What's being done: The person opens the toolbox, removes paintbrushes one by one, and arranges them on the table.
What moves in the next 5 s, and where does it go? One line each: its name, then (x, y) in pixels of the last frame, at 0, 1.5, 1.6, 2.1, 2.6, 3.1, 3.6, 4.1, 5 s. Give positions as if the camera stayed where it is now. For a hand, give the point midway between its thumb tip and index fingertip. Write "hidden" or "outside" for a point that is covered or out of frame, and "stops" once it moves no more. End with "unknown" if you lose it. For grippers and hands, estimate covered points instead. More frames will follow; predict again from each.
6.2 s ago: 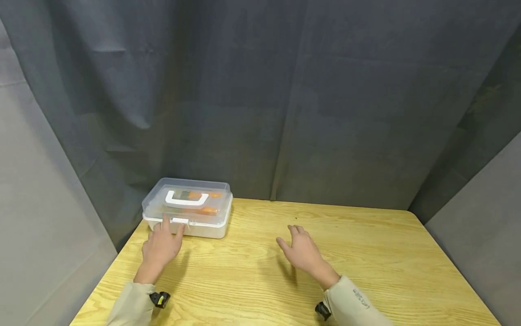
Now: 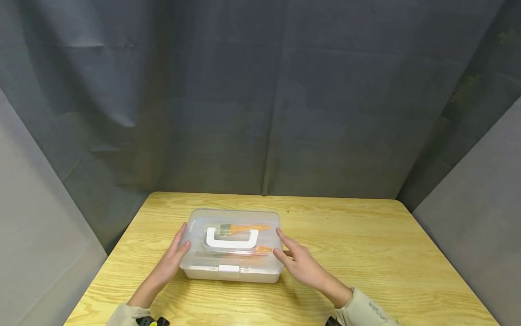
right hand: (282, 236) (257, 284) (255, 280) (247, 271) (245, 269) (242, 270) (242, 271) (242, 274) (241, 281)

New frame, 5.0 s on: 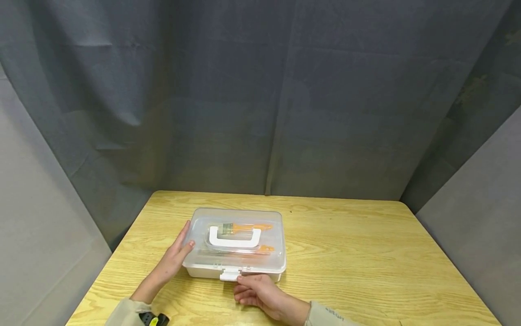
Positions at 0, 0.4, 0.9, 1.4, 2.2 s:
right hand: (243, 280) (247, 285) (265, 271) (290, 253) (288, 252)

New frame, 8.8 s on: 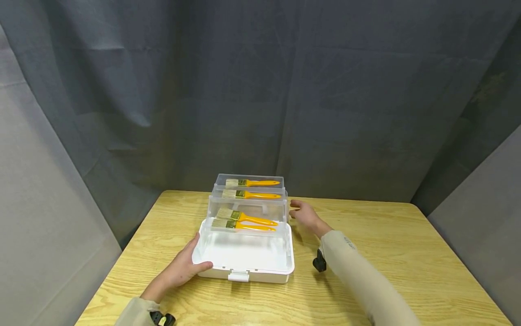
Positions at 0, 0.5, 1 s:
right hand: (297, 205) (298, 183) (285, 181)

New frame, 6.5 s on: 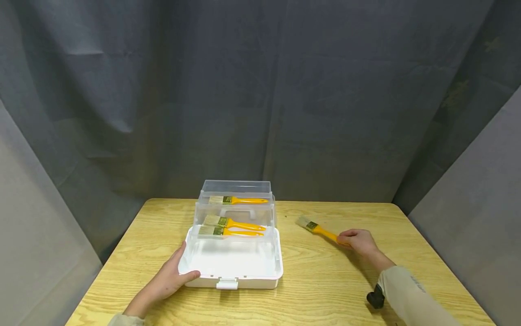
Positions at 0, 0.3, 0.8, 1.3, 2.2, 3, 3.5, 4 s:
paintbrush with orange-yellow handle: (322, 232) (319, 236) (314, 241) (308, 242) stops
right hand: (343, 235) (336, 242) (326, 250) (317, 252) (315, 253) (318, 238) (292, 210) (275, 198)

